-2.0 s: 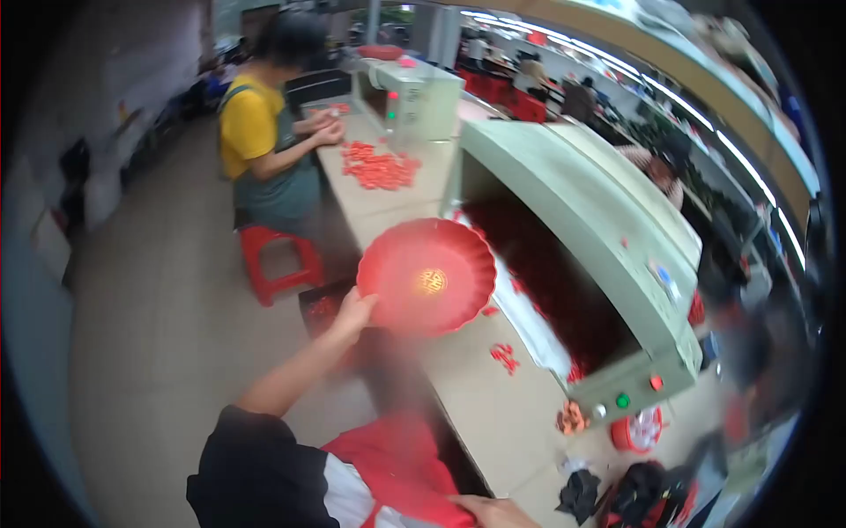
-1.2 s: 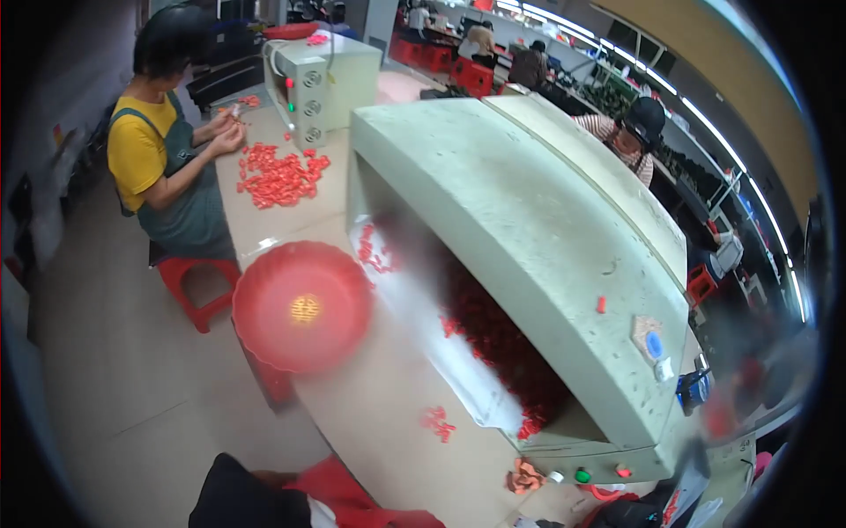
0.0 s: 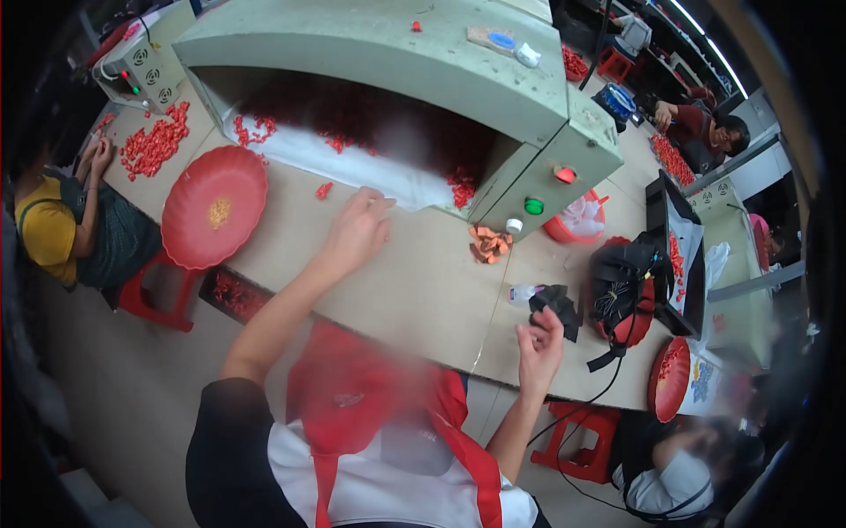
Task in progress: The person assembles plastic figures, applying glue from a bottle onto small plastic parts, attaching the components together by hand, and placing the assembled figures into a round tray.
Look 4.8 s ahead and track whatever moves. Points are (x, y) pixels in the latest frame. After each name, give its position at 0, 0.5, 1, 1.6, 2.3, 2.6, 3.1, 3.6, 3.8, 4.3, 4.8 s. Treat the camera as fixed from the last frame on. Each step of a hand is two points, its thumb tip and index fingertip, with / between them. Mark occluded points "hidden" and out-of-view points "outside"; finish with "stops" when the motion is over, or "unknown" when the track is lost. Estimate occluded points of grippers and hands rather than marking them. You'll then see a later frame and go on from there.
white glue bottle with purple nozzle: (524, 293) (523, 303) (498, 292) (459, 287) (481, 305) (457, 330) (450, 324) (452, 320) stops
red plastic figure body: hidden hidden hidden (404, 257) (414, 261) (414, 274) (406, 273) stops
left hand: (386, 219)/(389, 205) (415, 131)/(408, 114) (404, 140)/(398, 130) (393, 255)/(409, 250) (402, 262)/(415, 243) (405, 278)/(412, 257) (397, 277)/(404, 257) stops
right hand: (520, 326)/(541, 310) (509, 302)/(524, 293) (486, 296)/(494, 276) (449, 298)/(463, 271) (472, 320)/(499, 292) (446, 340)/(464, 315) (441, 332)/(456, 305) (438, 330)/(453, 303) (437, 330)/(452, 304) (444, 326)/(455, 300) (445, 327)/(454, 299)

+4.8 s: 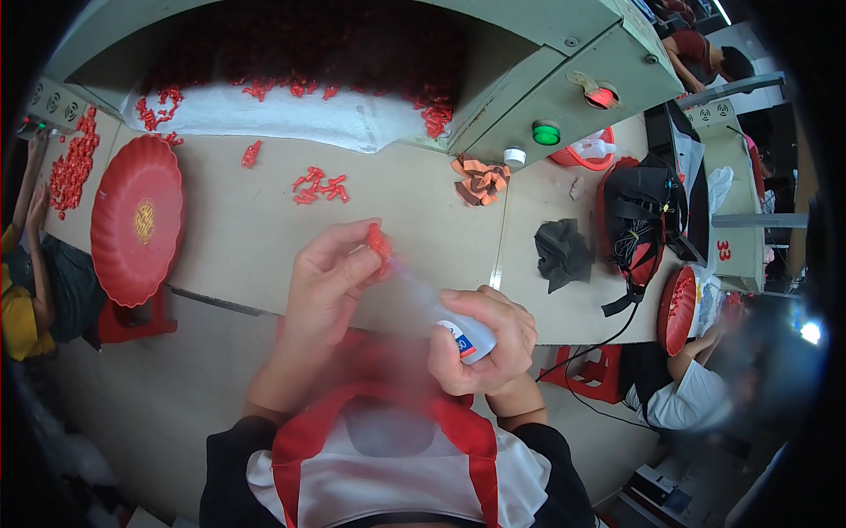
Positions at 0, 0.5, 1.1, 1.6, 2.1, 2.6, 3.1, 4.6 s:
white glue bottle with purple nozzle: (461, 333) (456, 319) (386, 96) (419, 177) (469, 262) (443, 312) (462, 298) (460, 270)
red plastic figure body: (374, 244) (369, 244) (306, 247) (331, 232) (391, 246) (389, 246) (391, 259) (382, 279)
small red plastic limb: hidden hidden hidden (399, 223) (408, 254) (402, 255) (406, 266) (396, 277)
right hand: (447, 324)/(457, 291) (444, 315)/(454, 275) (390, 103)/(394, 92) (379, 192)/(379, 193) (417, 265)/(425, 250) (414, 281)/(414, 268) (418, 276)/(422, 269) (411, 281)/(415, 272)

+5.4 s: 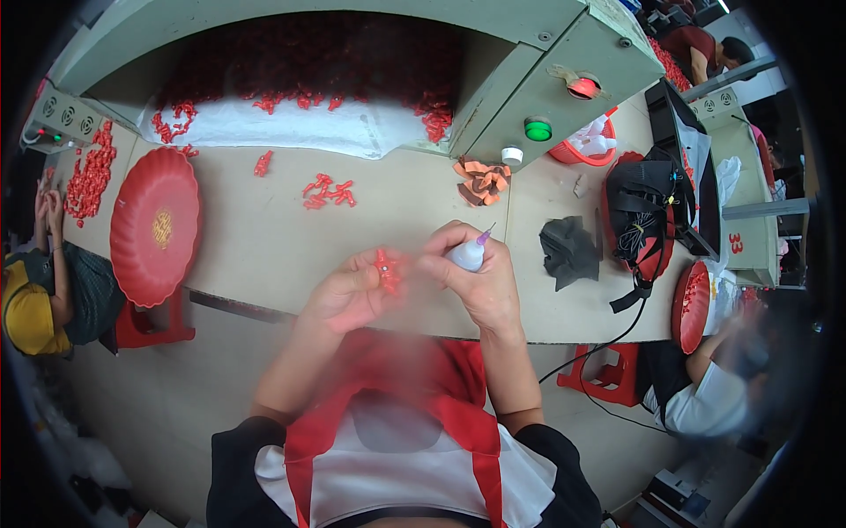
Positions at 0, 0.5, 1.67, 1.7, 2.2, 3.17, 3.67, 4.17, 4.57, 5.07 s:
white glue bottle with purple nozzle: (467, 255) (463, 262) (483, 263) (485, 264) (476, 249) (460, 328) (460, 327) (460, 329) (456, 325) (388, 194)
red plastic figure body: (387, 272) (387, 270) (418, 264) (421, 264) (375, 226) (380, 240) (382, 248) (381, 249) (379, 250) (304, 247)
small red plastic limb: (399, 263) (399, 260) (426, 254) (428, 254) hidden hidden hidden hidden hidden hidden
left hand: (365, 270)/(391, 254) (363, 269)/(392, 251) (398, 263)/(419, 253) (404, 262)/(421, 255) (375, 246)/(378, 220) unknown
right hand: (420, 262)/(427, 252) (421, 265)/(425, 258) (442, 266)/(448, 257) (444, 267)/(450, 258) (456, 260)/(479, 216) (446, 318)/(451, 289) (446, 320)/(450, 291) (446, 319)/(449, 291) (443, 313)/(445, 287) (370, 208)/(378, 197)

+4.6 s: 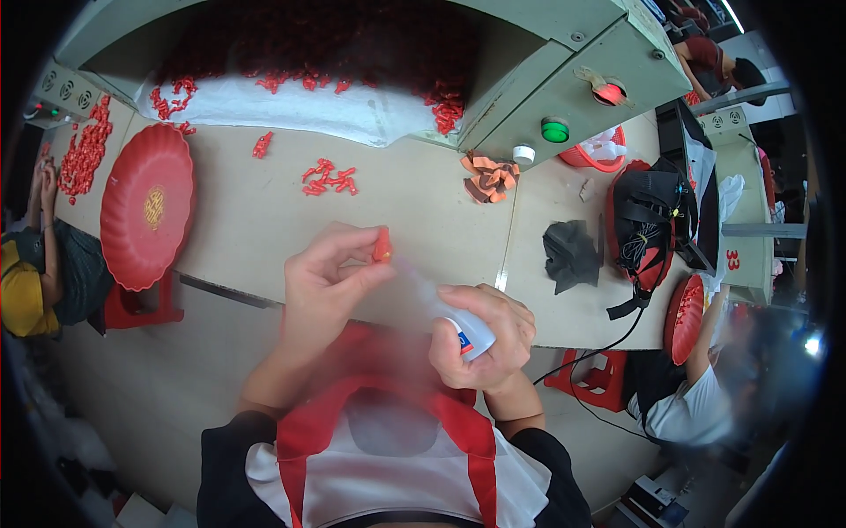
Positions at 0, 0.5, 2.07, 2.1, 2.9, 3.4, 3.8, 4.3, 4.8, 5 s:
white glue bottle with purple nozzle: (461, 330) (391, 186) (466, 257) (466, 257) (470, 247) (431, 242) (529, 256) (501, 258) stops
red plastic figure body: (382, 246) (308, 238) (392, 248) (393, 248) (399, 243) (412, 245) (421, 247) (417, 247) stops
small red plastic limb: hidden hidden (410, 247) (410, 246) (416, 243) (425, 243) (431, 243) stops
left hand: (384, 271)/(383, 235) (305, 254)/(298, 222) (397, 257)/(400, 229) (397, 257)/(400, 229) (403, 260)/(406, 227) (375, 246)/(392, 243) (389, 220)/(428, 225) (388, 227)/(424, 228) stops
right hand: (447, 317)/(453, 290) (372, 199)/(381, 187) (423, 255)/(424, 247) (423, 254)/(424, 246) (429, 256)/(432, 237) (399, 274)/(413, 240) (480, 253)/(493, 233) (469, 248)/(473, 244) stops

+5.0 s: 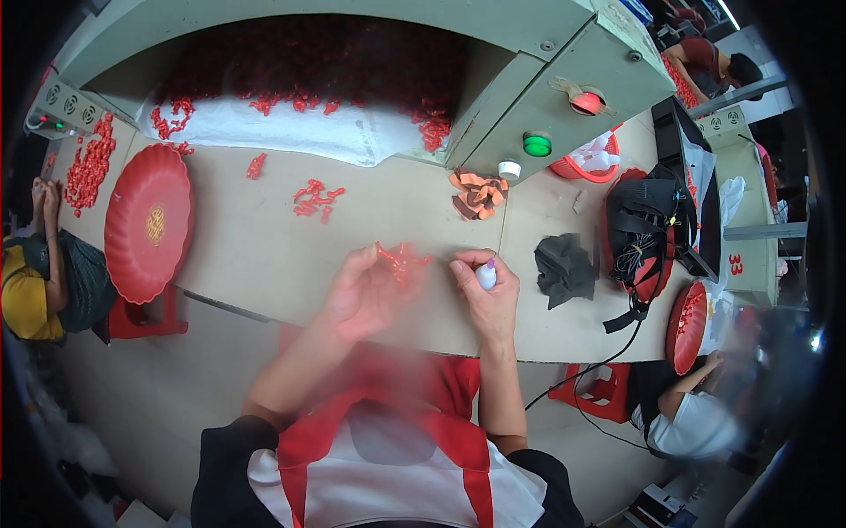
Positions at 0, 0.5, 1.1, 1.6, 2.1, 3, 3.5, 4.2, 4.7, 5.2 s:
white glue bottle with purple nozzle: (486, 275) (495, 280) (497, 290) (479, 315) (474, 309) (458, 285) (462, 283) (480, 337) (461, 332) (461, 331)
red plastic figure body: (400, 264) (400, 267) (392, 261) (407, 283) (407, 279) (141, 230) stops
red plastic figure body: hidden hidden hidden hidden hidden hidden (390, 222) (393, 248) stops
small red plastic limb: (383, 252) (387, 257) (382, 251) (408, 258) (407, 253) hidden hidden hidden hidden hidden
small red plastic limb: (420, 261) (424, 265) (416, 256) (427, 294) (425, 289) hidden hidden hidden hidden hidden
left hand: (368, 246)/(407, 247) (372, 251)/(412, 249) (359, 242)/(403, 243) (411, 293)/(417, 268) (404, 290)/(406, 264) (298, 53)/(290, 45) (367, 221)/(385, 198) (378, 252)/(395, 228) (386, 254)/(399, 227) (385, 258)/(396, 229)
right hand: (457, 265)/(460, 263) (467, 266)/(468, 266) (470, 272)/(470, 273) (439, 302)/(446, 290) (428, 300)/(438, 288) (436, 291)/(438, 270) (443, 291)/(455, 255) (455, 336)/(482, 299) (443, 322)/(460, 294) (443, 322)/(458, 296)

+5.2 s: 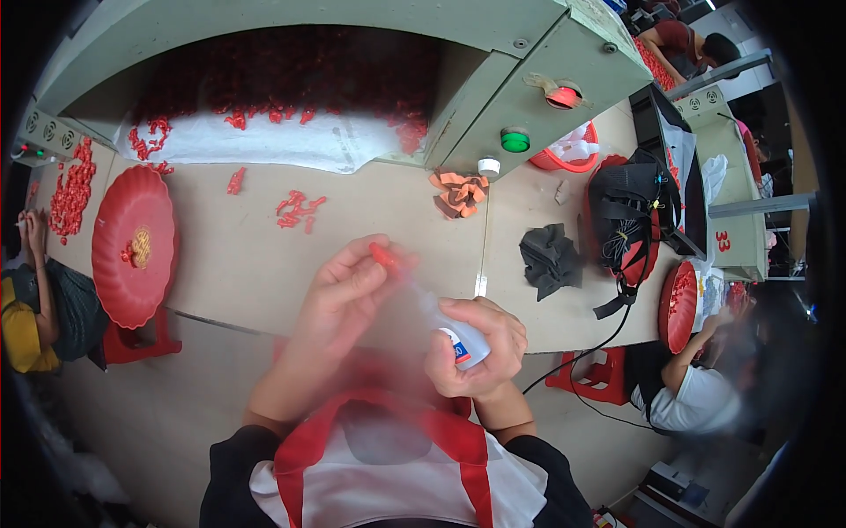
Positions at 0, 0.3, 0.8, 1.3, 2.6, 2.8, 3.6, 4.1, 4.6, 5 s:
white glue bottle with purple nozzle: (457, 338) (457, 341) (459, 337) (459, 338) (453, 292) (387, 211) (439, 210) (475, 306) (477, 299) (465, 310)
red plastic figure body: (386, 257) (389, 258) (386, 259) hidden (357, 244) (312, 237) (338, 254) (398, 272) stops
small red plastic limb: hidden hidden hidden hidden hidden hidden (374, 224) (416, 281) stops
right hand: (438, 330)/(451, 304) (435, 332)/(447, 306) (445, 330)/(455, 302) (445, 330)/(453, 303) (435, 293)/(438, 260) (382, 217)/(378, 204) (383, 219)/(378, 208) (429, 289)/(435, 280) (427, 288)/(433, 280) (422, 287)/(429, 281)

